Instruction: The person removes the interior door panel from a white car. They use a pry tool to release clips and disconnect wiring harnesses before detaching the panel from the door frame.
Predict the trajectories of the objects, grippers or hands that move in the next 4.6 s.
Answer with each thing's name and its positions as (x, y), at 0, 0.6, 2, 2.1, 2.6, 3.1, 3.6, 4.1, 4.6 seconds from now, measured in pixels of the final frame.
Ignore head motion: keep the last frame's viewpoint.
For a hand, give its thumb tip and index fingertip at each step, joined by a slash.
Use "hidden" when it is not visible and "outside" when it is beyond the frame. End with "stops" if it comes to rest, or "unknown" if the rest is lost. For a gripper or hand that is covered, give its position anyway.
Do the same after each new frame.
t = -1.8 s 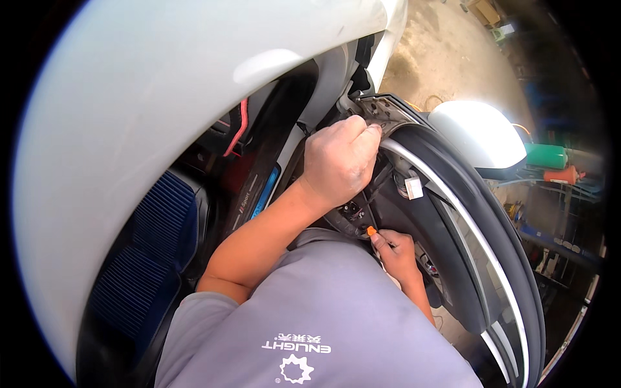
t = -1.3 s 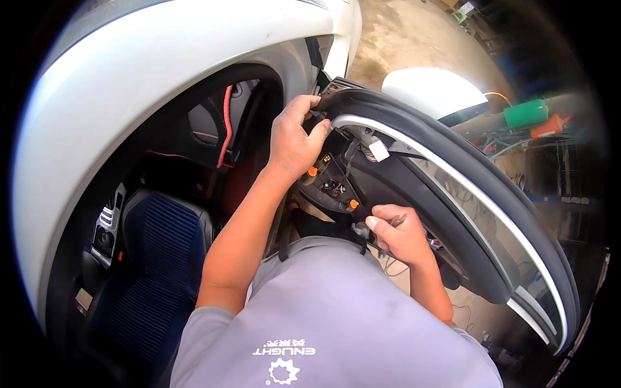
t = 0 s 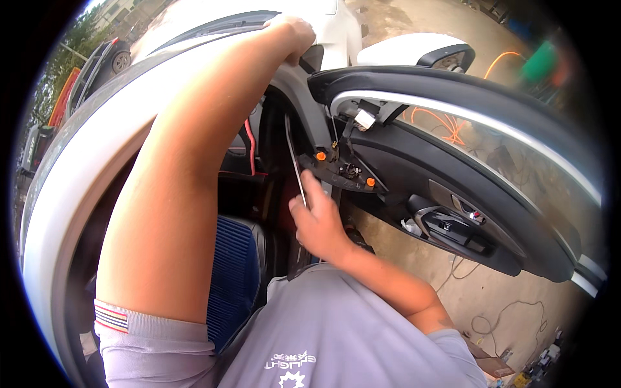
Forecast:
metal pry tool: (297, 170) (307, 89) (297, 94) (297, 94) (294, 94) (298, 93) (293, 94) (303, 94) (297, 88)
left hand: (294, 60)/(297, 45) (301, 50)/(304, 47) (302, 50)/(304, 47) (302, 49)/(303, 47) (303, 52)/(307, 51) (299, 53)/(308, 51) (304, 55)/(304, 51) (309, 120)/(288, 109) (307, 108)/(296, 109)
right hand: (299, 198)/(308, 167) (304, 114)/(309, 91) (290, 112)/(290, 101) (289, 113)/(289, 100) (287, 114)/(291, 92) (293, 112)/(295, 93) (284, 106)/(291, 92) (294, 105)/(297, 102) (291, 100)/(294, 97)

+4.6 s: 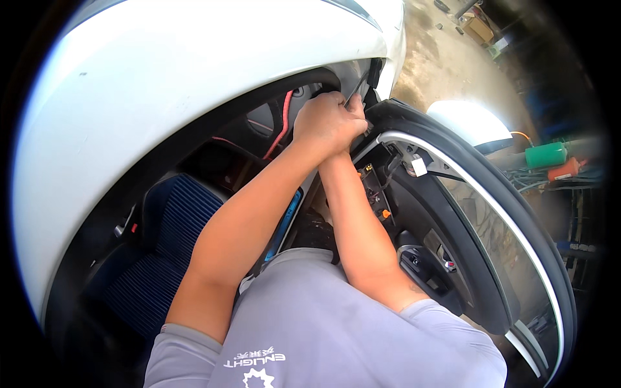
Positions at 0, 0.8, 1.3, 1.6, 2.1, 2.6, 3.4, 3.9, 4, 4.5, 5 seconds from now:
metal pry tool: (353, 94) (349, 91) (346, 90) (360, 93) (348, 109) (349, 117) (337, 120) (368, 168) (389, 174) (551, 316) hidden
small black corner trim: (375, 73) (375, 73) (375, 73) (375, 73) (384, 71) (392, 69) (388, 77) (385, 81) (382, 81) (387, 79) (391, 79)
left hand: (361, 123)/(342, 115) (341, 122)/(329, 100) (336, 126)/(311, 101) (351, 131)/(328, 111) (408, 58)/(403, 49) (390, 59)/(383, 56) (393, 65)/(387, 61) (392, 92)/(388, 73) (388, 93)/(385, 74) (383, 102)/(382, 76) (385, 104)/(389, 77)
right hand: (337, 101)/(340, 99) (323, 88)/(326, 86) (323, 79)/(326, 77) (336, 85)/(338, 83) (329, 118)/(339, 104) (334, 131)/(347, 115) (326, 132)/(341, 115) (356, 180)/(355, 161) (380, 189)/(375, 167) (547, 350)/(553, 339) (520, 6)/(518, 6)

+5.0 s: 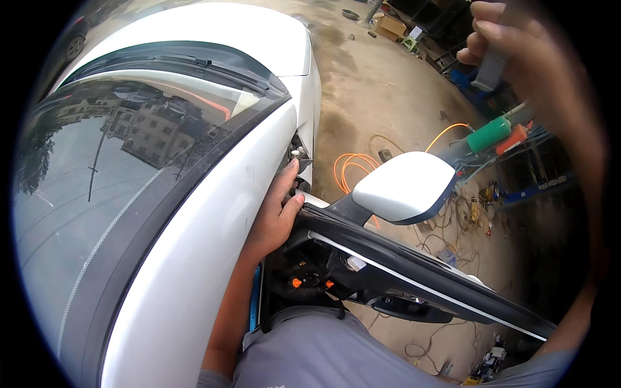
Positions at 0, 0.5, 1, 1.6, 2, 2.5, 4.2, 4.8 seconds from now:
metal pry tool: (501, 44) (357, 74) (350, 101) (344, 115) (345, 121) (345, 124) hidden hidden
small black corner trim: (299, 160) (304, 145) (315, 144) (319, 144) (322, 143) (323, 144) (195, 331) (173, 363)
left hand: (299, 198)/(296, 164) (308, 181)/(293, 157) (312, 183)/(293, 155) (308, 172)/(303, 144) (313, 168)/(305, 142) (314, 168)/(306, 142) (197, 337)/(188, 329) (193, 342)/(189, 342)
right hand: (457, 47)/(449, 39) (334, 86)/(331, 82) (344, 93)/(346, 98) (353, 103)/(358, 107) (358, 113)/(353, 111) (355, 118)/(354, 128) (482, 318)/(487, 302) (467, 385)/(475, 373)

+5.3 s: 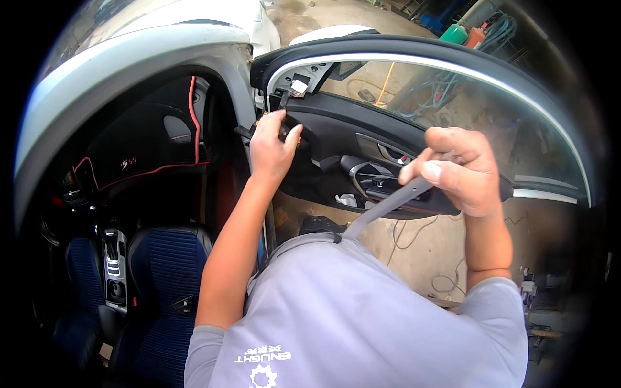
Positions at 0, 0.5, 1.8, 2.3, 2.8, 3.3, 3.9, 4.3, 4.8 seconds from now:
metal pry tool: (403, 196) (380, 210) (352, 229) (401, 247) (408, 238) (284, 254) (359, 266) (395, 277) (376, 244)
black triangular cover with orange clips: (286, 136) (286, 136) (286, 136) (286, 136) (286, 136) (286, 136) (286, 136) (276, 135) (275, 142)
white wiring connector: (299, 86) (274, 101) (271, 97) (297, 97) stops
left hand: (295, 129)/(281, 114) (278, 103)/(273, 94) (280, 94)/(271, 91) (342, 194)/(337, 187) (396, 255)/(392, 254) (297, 270)/(296, 275) (326, 221)/(317, 210) (257, 132)/(255, 118) (243, 128)/(262, 119)
right hand: (425, 167)/(420, 157) (395, 187)/(392, 185) (355, 225)/(352, 225) (408, 232)/(407, 236) (421, 221)/(421, 219) (370, 253)/(366, 241) (368, 273)/(368, 270) (385, 283)/(389, 292) (367, 250)/(362, 253)

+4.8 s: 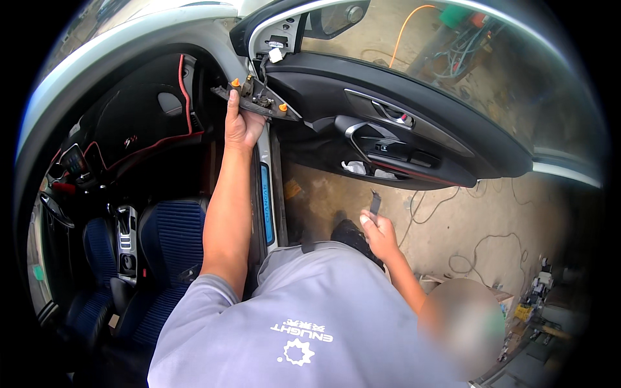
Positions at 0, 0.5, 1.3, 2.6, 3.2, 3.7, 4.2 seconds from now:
metal pry tool: (375, 210) (342, 98) (289, 50) (306, 58) (301, 51) (303, 50) (306, 53)
black triangular cover with orange clips: (255, 101) (246, 84) (227, 58) (243, 52) (246, 47) (249, 49) (252, 55)
left hand: (229, 91)/(250, 82) (215, 83)/(254, 74) (227, 72)/(257, 68) (233, 80)/(267, 69) (234, 80)/(267, 74) stops
right hand: (364, 217)/(360, 220) (326, 92)/(315, 102) (295, 33)/(290, 9) (313, 34)/(314, 29) (308, 19)/(310, 38) stops

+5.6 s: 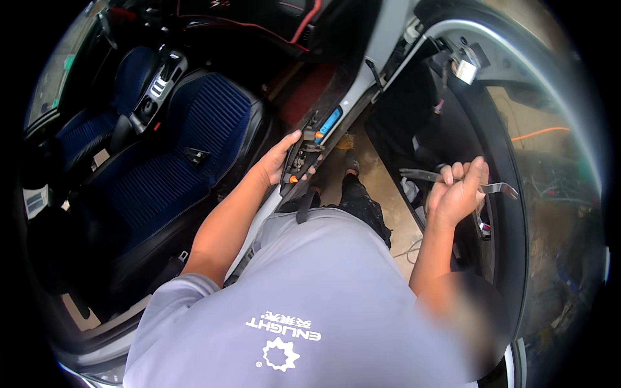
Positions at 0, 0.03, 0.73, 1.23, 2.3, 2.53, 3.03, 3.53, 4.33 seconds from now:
metal pry tool: (456, 181) (451, 184) (409, 244) (383, 299) (397, 349) (411, 341) (404, 355) (416, 353) (431, 342)
white car door: (505, 175) (505, 175) (505, 175) (505, 175) (517, 220) (528, 229) (506, 263) (516, 266) (453, 362)
black triangular cover with orange clips: (303, 158) (287, 162) (185, 164) (187, 182) hidden hidden hidden hidden hidden
left hand: (297, 130)/(318, 142) (285, 135)/(307, 146) (219, 165)/(220, 169) (353, 165)/(346, 156) (494, 328)/(503, 325) (504, 331)/(516, 330) (516, 355)/(526, 351) (533, 346)/(530, 363) outside
right hand: (481, 158)/(472, 176) (473, 159)/(465, 177) (414, 221)/(414, 226) (389, 289)/(395, 283) (404, 346)/(405, 344) (411, 336)/(410, 336) (408, 349)/(405, 351) (416, 351)/(415, 349) (424, 343)/(425, 339)

